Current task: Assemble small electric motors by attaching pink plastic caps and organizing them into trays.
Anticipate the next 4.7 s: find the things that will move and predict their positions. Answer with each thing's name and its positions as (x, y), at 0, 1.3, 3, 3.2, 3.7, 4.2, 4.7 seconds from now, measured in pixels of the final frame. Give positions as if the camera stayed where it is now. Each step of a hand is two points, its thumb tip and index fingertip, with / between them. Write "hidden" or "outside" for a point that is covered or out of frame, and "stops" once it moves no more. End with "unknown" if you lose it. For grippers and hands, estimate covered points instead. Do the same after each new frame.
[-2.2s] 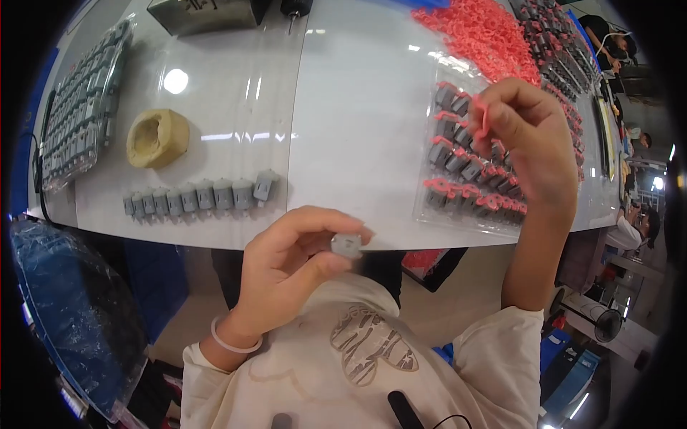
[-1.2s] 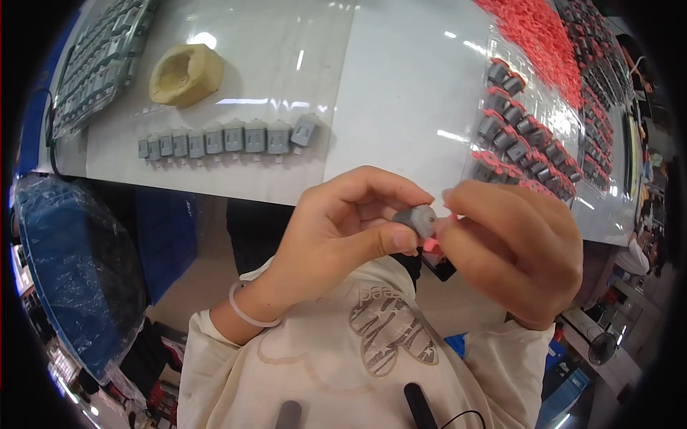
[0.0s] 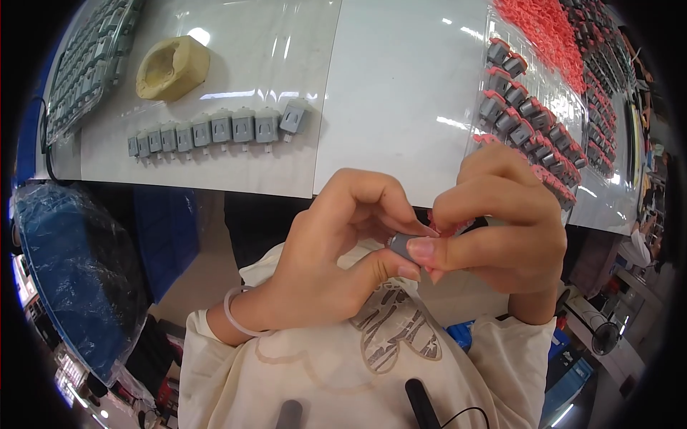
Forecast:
small gray motor: (406, 247) (534, 77) (528, 78) stops
small gray motor: (293, 117) (295, 125) (356, 192) (363, 195) (369, 216) (374, 234) (375, 209)
pink plastic cap: (432, 247) (540, 70) (533, 72) stops
left hand: (412, 266)/(406, 204) (290, 141)/(285, 103) (368, 208)/(382, 173) (381, 205)/(382, 176) (380, 285)/(377, 236) (395, 264)/(391, 208) (403, 240)/(383, 185)
right hand: (427, 269)/(428, 253) (543, 83)/(540, 73) (560, 33)/(555, 22) (543, 15)/(538, 5) (537, 13)/(536, 8) (581, 19)/(574, 13) (578, 28)/(577, 22)

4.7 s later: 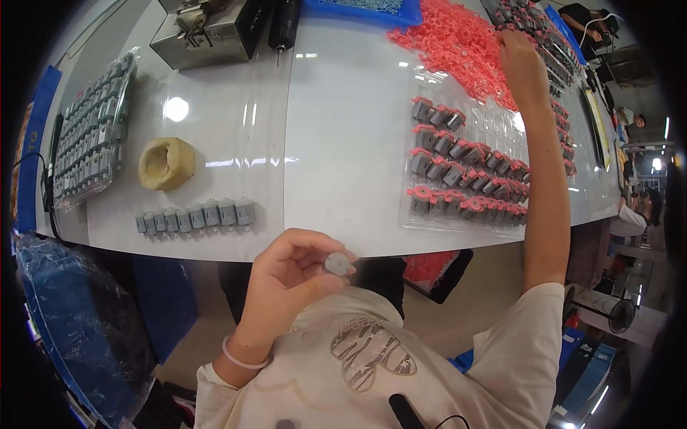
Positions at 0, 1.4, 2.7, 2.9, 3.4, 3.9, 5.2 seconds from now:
small gray motor: (337, 264) (344, 285) (497, 122) (473, 125) (466, 126) stops
small gray motor: (245, 212) (245, 212) (245, 212) (245, 209) (276, 225) (316, 244) (342, 265)
pink plastic cap: hidden (351, 285) (502, 113) (477, 118) (470, 119) stops
left hand: (348, 284)/(332, 246) (354, 302)/(348, 271) (243, 219)/(232, 191) (250, 221)/(239, 198) (278, 219)/(277, 203) (325, 261)/(314, 225) (342, 278)/(344, 246)
right hand: (506, 46)/(505, 40) (361, 309)/(357, 274) (506, 127)/(504, 108) (485, 123)/(485, 112) (481, 124)/(482, 118) (491, 65)/(486, 55) (528, 67)/(524, 53)

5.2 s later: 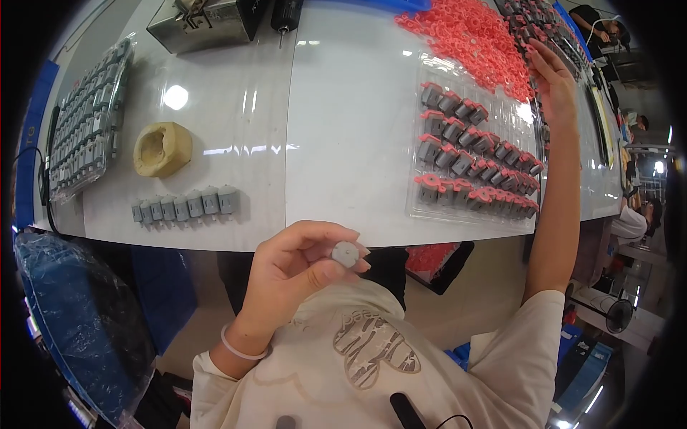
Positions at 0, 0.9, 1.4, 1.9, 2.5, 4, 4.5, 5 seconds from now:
small gray motor: (345, 254) (345, 249) (351, 266) (347, 279) (378, 266) (484, 118) stops
small gray motor: (228, 201) (228, 201) (228, 201) (228, 201) (228, 201) hidden (242, 225) (361, 235)
pink plastic cap: (530, 48) (359, 240) (366, 268) (363, 284) (387, 274) (486, 111) stops
pink plastic cap: hidden hidden hidden hidden hidden hidden (479, 33) (382, 228)
left hand: (344, 268)/(346, 234) (355, 266)/(350, 223) (362, 285)/(354, 223) (361, 295)/(339, 254) (366, 291)/(345, 217) (232, 211)/(237, 197) (262, 227)/(238, 213) (357, 249)/(356, 210)
right hand: (533, 56)/(529, 42) (371, 266)/(366, 247) (375, 283)/(374, 256) (373, 297)/(356, 280) (394, 275)/(389, 242) (514, 79)/(511, 71) (479, 32)/(484, 28) (395, 243)/(392, 221)

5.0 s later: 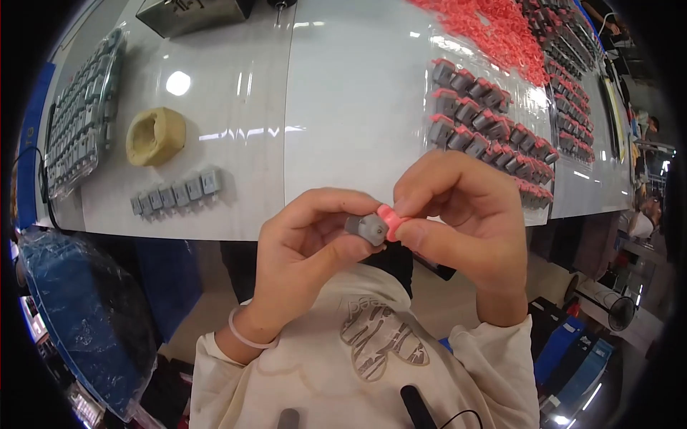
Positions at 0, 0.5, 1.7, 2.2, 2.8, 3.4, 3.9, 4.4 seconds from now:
small gray motor: (367, 227) (350, 249) (391, 262) (521, 110) (513, 107) stops
small gray motor: (210, 180) (210, 180) (210, 180) (210, 180) (213, 186) (215, 188) (218, 189) (210, 213)
pink plastic cap: (391, 221) (365, 246) (387, 264) (526, 103) (517, 99) stops
left hand: (363, 244)/(363, 202) (357, 263)/(355, 223) (366, 284)/(344, 217) (166, 205)/(168, 184) (226, 199)/(208, 167) (221, 183)/(221, 176) (221, 191)/(226, 190) (236, 220)/(195, 208)
right hand: (405, 241)/(402, 217) (376, 259)/(368, 234) (374, 300)/(385, 234) (522, 110)/(524, 101) (526, 111)/(523, 98) (523, 50)/(519, 40) (497, 19)/(497, 9) (486, 8)/outside

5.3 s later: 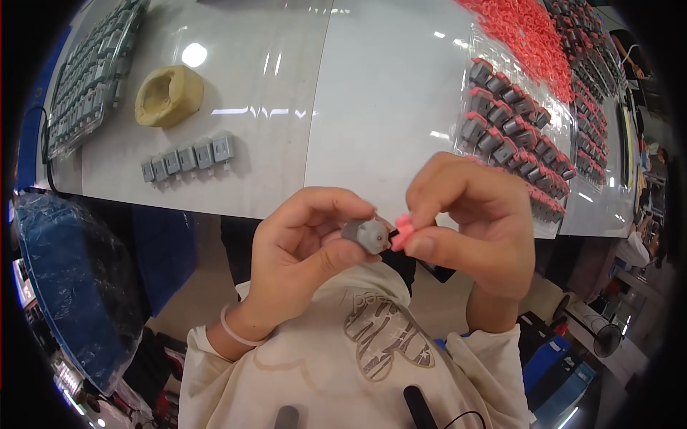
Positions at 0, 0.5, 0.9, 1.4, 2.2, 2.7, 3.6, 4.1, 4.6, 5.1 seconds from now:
small gray motor: (367, 235) (357, 245) (360, 256) (380, 256) (402, 246) (406, 244) (582, 135) (551, 127) stops
small gray motor: (222, 148) (222, 148) (222, 148) (222, 148) (222, 148) (222, 148) (217, 153) (227, 155) (283, 185) (310, 201)
pink plastic cap: (403, 232) (368, 245) (375, 252) (399, 262) hidden hidden (587, 129) (557, 123) stops
left hand: (356, 255)/(363, 202) (359, 261)/(360, 220) (369, 278)/(371, 238) (375, 271)/(373, 212) (279, 291)/(288, 241) (313, 286)/(317, 251) (219, 166)/(206, 139) (225, 160)/(222, 136) (298, 195)/(283, 161) (322, 217)/(313, 181)
right hand: (415, 254)/(422, 228) (378, 274)/(384, 236) (380, 288)/(388, 256) (375, 301)/(385, 252) (381, 227)/(388, 212) (403, 251)/(409, 235) (582, 145)/(589, 122) (553, 134)/(554, 124) (572, 113)/(570, 105) (559, 67)/(562, 62)

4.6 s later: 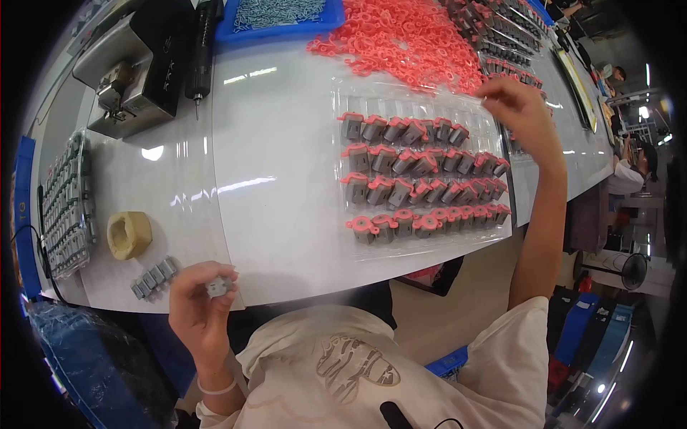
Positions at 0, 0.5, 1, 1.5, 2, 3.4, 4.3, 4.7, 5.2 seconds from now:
small gray motor: (218, 287) (239, 294) (271, 310) (298, 288) (299, 316) (322, 328) (509, 139) (479, 134) (478, 134)
pink plastic cap: hidden (467, 59) (470, 63) (306, 271) (309, 312) (333, 328) (514, 123) (483, 126) (484, 127)
left hand: (232, 291)/(213, 271) (253, 302)/(237, 279) (278, 321)/(275, 294) (296, 303)/(291, 268) (303, 327)/(297, 297) (329, 341)/(309, 302) (161, 276)/(151, 257) (178, 265)/(166, 248) (198, 263)/(197, 251)
right hand: (487, 104)/(484, 95) (467, 58)/(469, 50) (472, 59)/(474, 58) (336, 269)/(318, 240) (317, 336)/(302, 308) (339, 355)/(328, 326) (521, 145)/(511, 121) (486, 134)/(487, 126) (484, 139)/(488, 129)

